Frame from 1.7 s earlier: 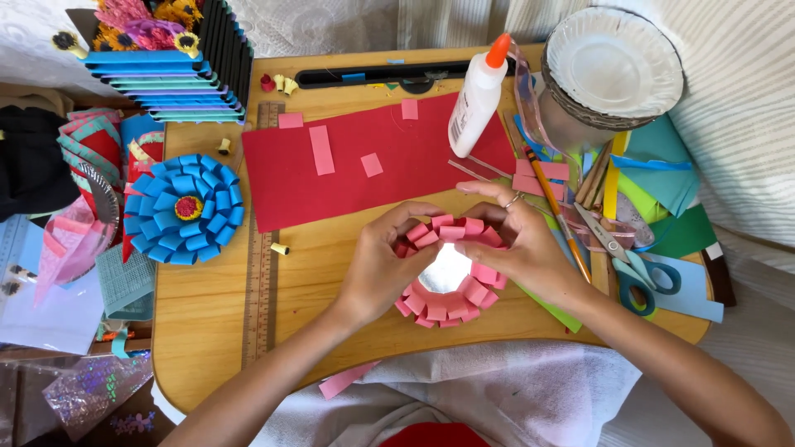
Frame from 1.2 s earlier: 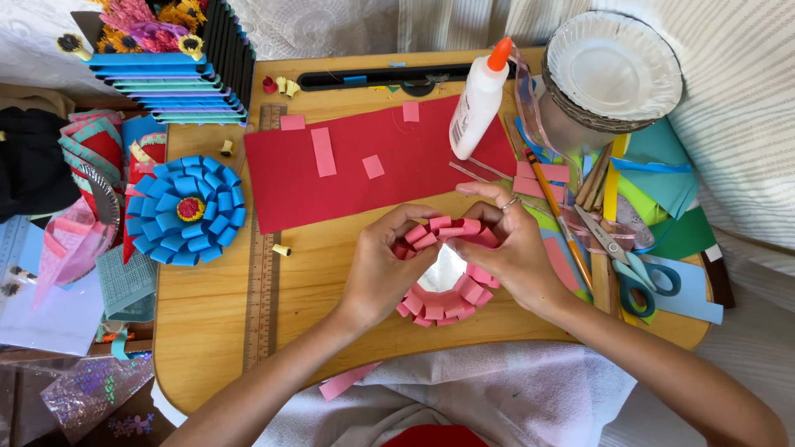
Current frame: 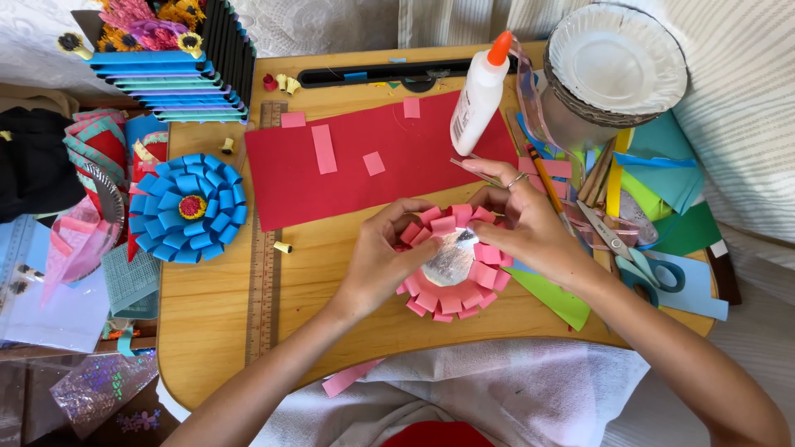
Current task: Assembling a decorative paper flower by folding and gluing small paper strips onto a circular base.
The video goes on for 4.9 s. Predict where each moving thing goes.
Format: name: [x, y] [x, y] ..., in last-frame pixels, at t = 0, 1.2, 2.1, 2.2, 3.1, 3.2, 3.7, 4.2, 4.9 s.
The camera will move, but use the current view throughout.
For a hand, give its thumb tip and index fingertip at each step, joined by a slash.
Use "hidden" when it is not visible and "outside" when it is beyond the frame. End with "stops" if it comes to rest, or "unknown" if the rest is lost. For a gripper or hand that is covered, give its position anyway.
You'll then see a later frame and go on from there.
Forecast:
pink paper flower: [451, 262] [440, 236] [456, 243] [457, 245] [463, 243] [463, 244] [459, 259] [450, 272] [437, 268]
left hand: [440, 243]/[443, 206] [418, 217]/[412, 206] [427, 233]/[428, 230] [429, 233]/[430, 231] [431, 220]/[437, 224] [431, 216]/[440, 218] [433, 239]/[434, 219] [431, 250]/[426, 235] [407, 222]/[415, 192]
right hand: [472, 234]/[462, 165] [475, 241]/[482, 160] [491, 245]/[488, 169] [492, 244]/[489, 169] [491, 234]/[489, 164] [491, 235]/[489, 165] [490, 256]/[485, 182] [480, 272]/[471, 194] [499, 257]/[465, 228]

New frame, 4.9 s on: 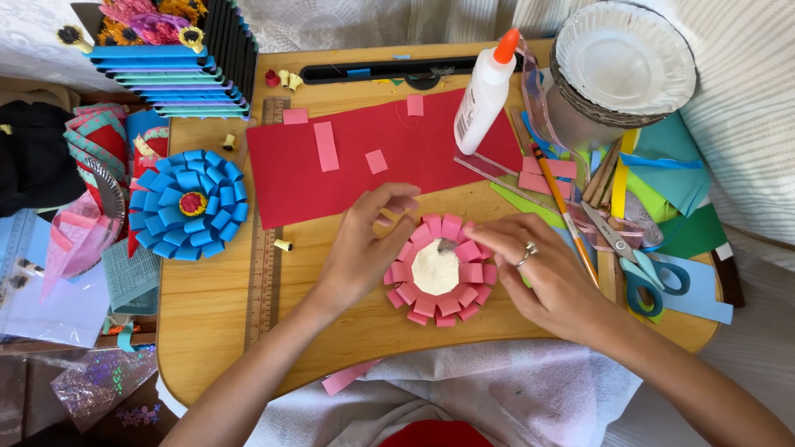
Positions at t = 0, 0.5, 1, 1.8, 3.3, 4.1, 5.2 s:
long pink paper strip: [325, 147] [325, 147] [325, 147] [325, 147] [325, 147] [325, 147] [343, 150]
left hand: [408, 223]/[416, 192] [407, 230]/[416, 215] [396, 241]/[412, 248] [405, 240]/[416, 236] [411, 247]/[424, 244] [413, 248]/[424, 245] [335, 173]/[326, 165]
right hand: [501, 258]/[467, 229] [474, 256]/[428, 237] [454, 276]/[411, 257] [460, 284]/[442, 279] [464, 284]/[439, 281] [465, 286]/[438, 281] [525, 257]/[494, 229]

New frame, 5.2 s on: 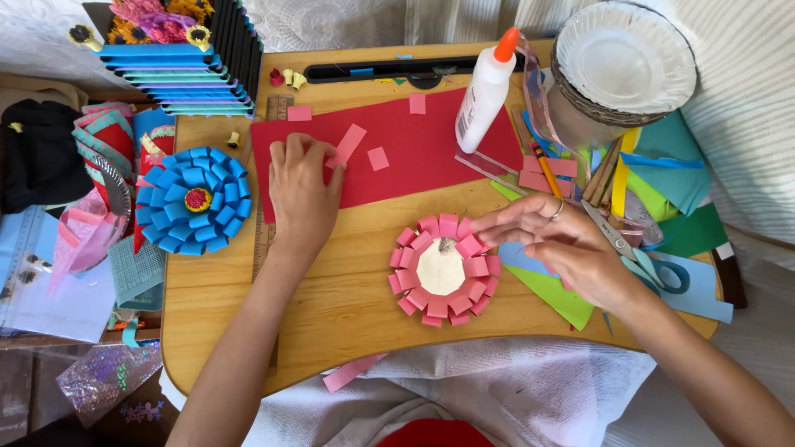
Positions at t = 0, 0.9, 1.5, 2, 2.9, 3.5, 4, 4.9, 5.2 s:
white glue bottle with orange cap: [486, 94] [485, 93] [525, 103] [584, 190] [560, 215] [553, 211] [563, 215] [447, 122] [447, 121]
long pink paper strip: [347, 145] [345, 155] [374, 167] [430, 213] [439, 223] [440, 221] [439, 220] [361, 168] [372, 172]
left hand: [339, 169]/[330, 160] [349, 154]/[349, 153] [387, 176]/[391, 166] [415, 224]/[426, 221] [432, 219]/[429, 218] [433, 220]/[429, 215] [431, 218]/[427, 214] [356, 172]/[347, 164] [368, 177]/[365, 168]
right hand: [525, 249]/[495, 222] [470, 109]/[489, 111] [549, 137]/[494, 106] [599, 234]/[649, 92] [542, 243]/[559, 196] [533, 240]/[548, 188] [540, 243]/[560, 197] [464, 127]/[445, 137] [460, 146]/[433, 151]

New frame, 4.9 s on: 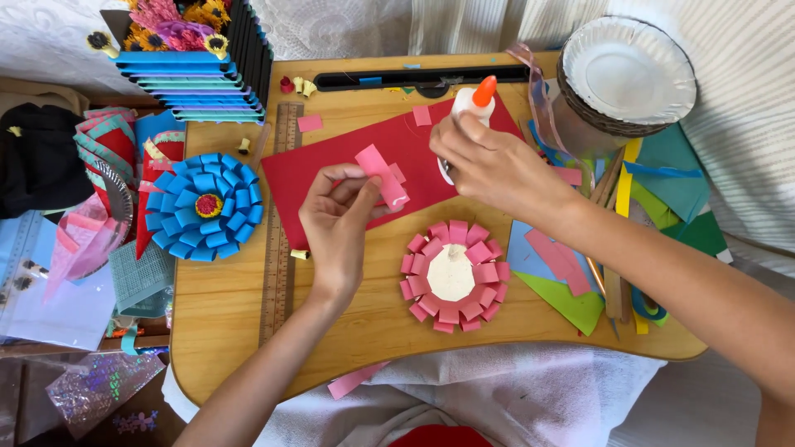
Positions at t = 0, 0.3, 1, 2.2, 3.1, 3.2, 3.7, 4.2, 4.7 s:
long pink paper strip: [381, 176] [392, 180] [459, 238] [463, 243] [465, 240] [465, 241] [466, 241] [485, 277] [485, 274]
left hand: [374, 180]/[365, 172] [387, 185]/[383, 176] [457, 243]/[449, 244] [460, 246]/[452, 245] [457, 243]/[451, 242] [458, 244]/[451, 242] [460, 246]/[454, 245] [480, 274]/[485, 267] [477, 275]/[484, 259]
right hand: [480, 137]/[461, 146] [478, 155]/[451, 160] [492, 301]/[483, 259] [489, 295]/[471, 258] [481, 298]/[469, 256] [482, 297]/[468, 258] [483, 299]/[467, 262] [512, 274]/[532, 230] [500, 263]/[531, 229]

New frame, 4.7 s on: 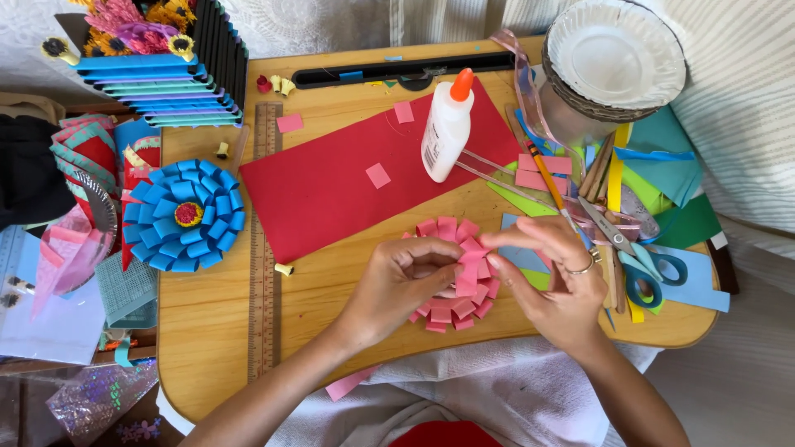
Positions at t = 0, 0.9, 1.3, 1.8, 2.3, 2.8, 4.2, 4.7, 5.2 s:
long pink paper strip: [470, 272] [466, 266] [466, 261] [469, 263] [476, 255] [471, 255] [470, 297] [474, 290] [474, 278]
left hand: [461, 273]/[468, 256] [463, 272]/[466, 249] [460, 275]/[461, 247] [464, 274]/[469, 248] [473, 278]/[469, 262] [464, 272]/[460, 272] [461, 280]/[485, 283] [454, 282]/[479, 272] [472, 278]/[478, 269]
right hand: [483, 261]/[511, 225] [475, 283]/[486, 268] [481, 279]/[500, 257] [476, 278]/[496, 230] [475, 271]/[513, 227] [472, 272]/[511, 229] [475, 301]/[503, 247] [483, 298]/[512, 249] [480, 290]/[510, 245]

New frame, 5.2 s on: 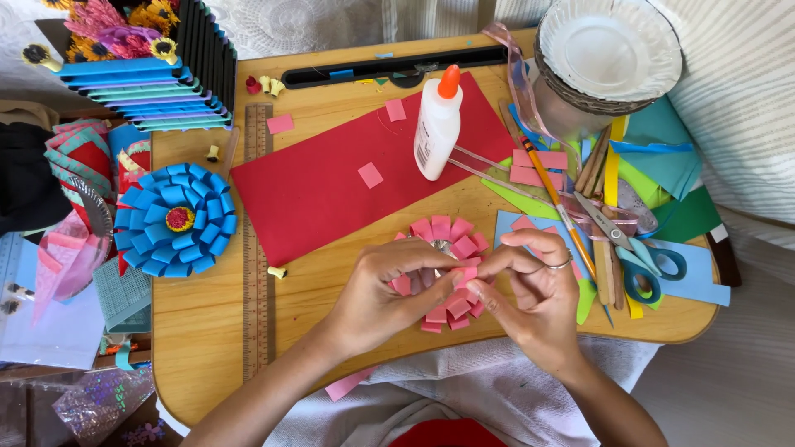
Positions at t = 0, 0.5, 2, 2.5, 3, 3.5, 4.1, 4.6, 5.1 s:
long pink paper strip: [466, 277] [466, 261] [475, 311] [483, 322] [484, 326] [477, 325] [486, 341] [481, 338] [490, 347]
left hand: [464, 277]/[470, 268] [462, 285]/[457, 278] [467, 304]/[468, 314] [467, 321]/[470, 318] [472, 334]/[462, 336] [460, 330]/[469, 325] [470, 339]/[473, 342] [478, 331]/[470, 339] [478, 343]/[474, 348]
right hand: [473, 289]/[502, 243] [468, 276]/[507, 229] [490, 294]/[533, 279] [514, 313]/[484, 298] [534, 305]/[496, 302] [540, 308]/[485, 307] [537, 293]/[484, 311] [567, 295]/[501, 337] [536, 287]/[470, 313]

